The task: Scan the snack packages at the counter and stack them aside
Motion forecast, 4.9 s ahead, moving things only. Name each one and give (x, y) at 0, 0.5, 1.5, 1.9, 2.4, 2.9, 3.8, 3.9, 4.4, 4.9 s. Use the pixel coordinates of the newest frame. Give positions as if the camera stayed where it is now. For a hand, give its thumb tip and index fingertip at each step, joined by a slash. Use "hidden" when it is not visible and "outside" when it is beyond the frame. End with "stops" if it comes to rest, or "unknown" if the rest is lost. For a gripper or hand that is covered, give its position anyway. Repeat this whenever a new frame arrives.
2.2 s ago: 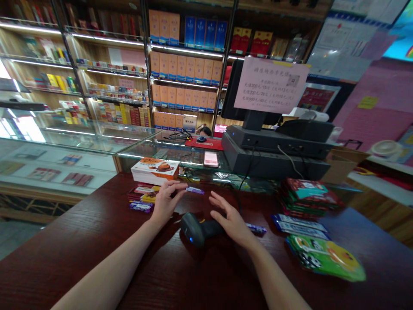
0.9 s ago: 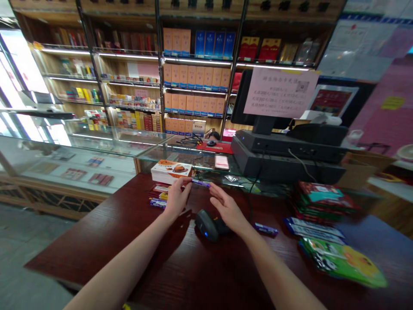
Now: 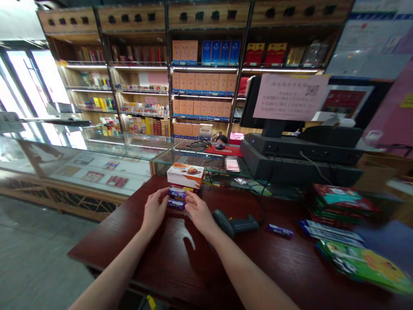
purple candy stick pack: (177, 193) (176, 202) stops
left hand: (167, 197)/(169, 189) (167, 203)/(169, 196) (167, 204)/(167, 195) (166, 206)/(167, 198) (167, 203)/(170, 194) (181, 196)/(185, 191) (229, 197)/(233, 193) (235, 197)/(238, 195) (262, 211)/(264, 211) (272, 225)/(271, 224)
right hand: (184, 206)/(183, 190) (183, 209)/(182, 197) (182, 208)/(182, 196) (183, 212)/(182, 197) (188, 207)/(186, 192) (215, 199)/(211, 185) (268, 210)/(261, 197) (273, 212)/(266, 199) (286, 224)/(278, 211) (291, 230)/(280, 216)

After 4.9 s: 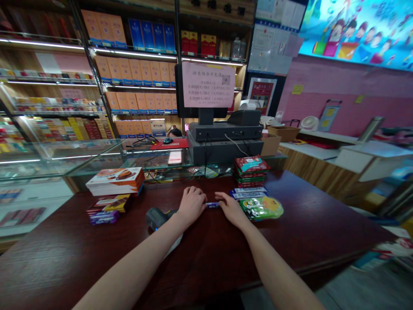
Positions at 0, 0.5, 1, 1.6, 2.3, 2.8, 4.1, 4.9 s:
purple candy stick pack: (212, 205) (212, 201) (198, 189) (164, 186) (160, 189) (157, 189) (143, 183) (143, 185)
black handheld barcode scanner: (161, 220) (161, 220) (161, 220) (161, 220) (161, 220) (161, 220) (163, 219) (163, 205)
left hand: (206, 204)/(206, 203) (206, 201)/(205, 201) (192, 188)/(192, 188) (157, 189)/(159, 188) (152, 194)/(154, 188) (149, 194)/(153, 189) (134, 190)/(137, 183) (135, 190)/(138, 185)
right hand: (221, 202)/(214, 194) (220, 200)/(213, 193) (207, 188)/(203, 182) (175, 186)/(174, 182) (169, 189)/(168, 184) (170, 193)/(168, 182) (172, 227)/(159, 205) (170, 213)/(163, 189)

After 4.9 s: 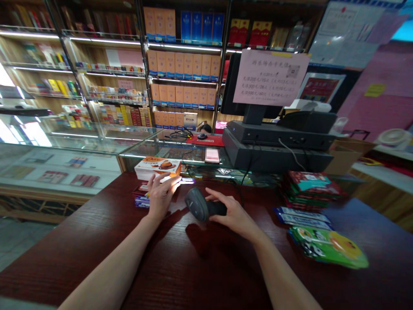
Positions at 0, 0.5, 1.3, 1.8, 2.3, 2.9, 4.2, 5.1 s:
purple candy stick pack: (186, 181) (186, 180) (185, 180) (196, 187) (192, 182) (166, 178) (145, 199) (146, 199)
black handheld barcode scanner: (205, 207) (201, 217) (201, 223) stops
left hand: (177, 183)/(181, 179) (177, 183)/(180, 178) (176, 182)/(178, 176) (184, 186)/(186, 181) (180, 183)/(183, 179) (156, 176)/(156, 175) (135, 198)/(138, 194) (137, 199)/(137, 194)
right hand: (211, 218)/(206, 190) (209, 228)/(200, 200) (210, 235)/(198, 207) (211, 205)/(206, 186) (204, 203)/(204, 181) (173, 197)/(175, 177) (147, 212)/(151, 191) (148, 211)/(154, 191)

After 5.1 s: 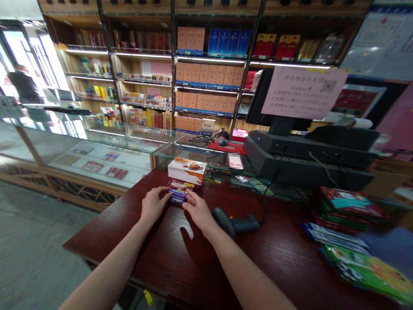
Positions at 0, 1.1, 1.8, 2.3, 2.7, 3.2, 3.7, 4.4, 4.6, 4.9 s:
left hand: (170, 193)/(169, 189) (171, 189)/(172, 185) (197, 189)/(197, 185) (224, 192)/(224, 182) (247, 200)/(249, 190) (274, 212)/(276, 204) (302, 232)/(303, 221) (359, 288)/(341, 242) (362, 289)/(349, 246) (373, 299)/(359, 250)
right hand: (183, 205)/(185, 188) (201, 196)/(202, 179) (237, 201)/(235, 187) (265, 210)/(261, 195) (289, 215)/(284, 199) (315, 222)/(307, 207) (338, 233)/(328, 219) (369, 243)/(359, 234) (373, 240)/(363, 232) (378, 234)/(368, 228)

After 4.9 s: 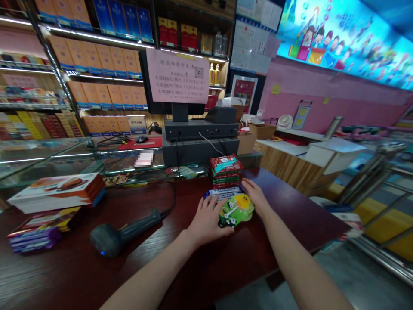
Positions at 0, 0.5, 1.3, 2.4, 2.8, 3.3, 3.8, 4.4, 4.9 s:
green snack pouch with yellow cartoon face: (236, 209) (232, 209) (219, 209) (188, 206) (170, 204) (139, 197) (111, 198) (104, 197) (105, 194)
left hand: (232, 232)/(227, 200) (229, 236)/(225, 200) (220, 236)/(216, 206) (182, 224)/(186, 196) (163, 220)/(171, 191) (135, 213)/(139, 185) (107, 216)/(110, 188) (93, 217)/(98, 188) (92, 210)/(88, 184)
right hand: (242, 181)/(241, 178) (239, 171)/(230, 172) (221, 178)/(220, 173) (211, 178)/(210, 172) (216, 177)/(219, 171) (196, 178)/(200, 169) (147, 195)/(147, 174) (136, 201)/(136, 176) (137, 199)/(130, 180)

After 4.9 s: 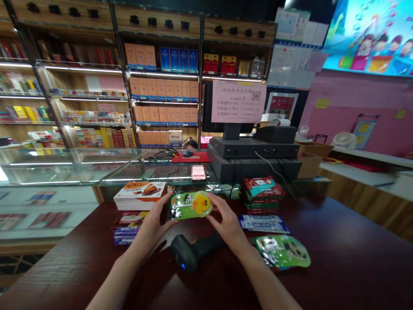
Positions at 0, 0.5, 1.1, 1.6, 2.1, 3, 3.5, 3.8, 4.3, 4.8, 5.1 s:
black handheld barcode scanner: (194, 251) (194, 251) (194, 251) (194, 251) (194, 251) (194, 251) (194, 251) (194, 251) (192, 252) (190, 240) (188, 239)
green snack pouch with yellow cartoon face: (191, 205) (190, 205) (189, 203) (193, 202) (190, 204) (187, 207) (177, 201) stops
left hand: (174, 218)/(171, 193) (173, 218)/(174, 201) (168, 207)/(170, 197) (174, 216)/(169, 189) (173, 215)/(168, 189) (171, 220)/(172, 195) (163, 215)/(160, 193) (158, 215)/(156, 192) stops
right hand: (210, 214)/(208, 195) (210, 214)/(207, 199) (210, 209)/(207, 200) (214, 205)/(211, 200) (212, 208)/(210, 200) (209, 211)/(206, 202) (207, 221)/(205, 203) (209, 256)/(200, 217) (205, 258)/(191, 232) (202, 248)/(191, 218) (200, 246)/(191, 215)

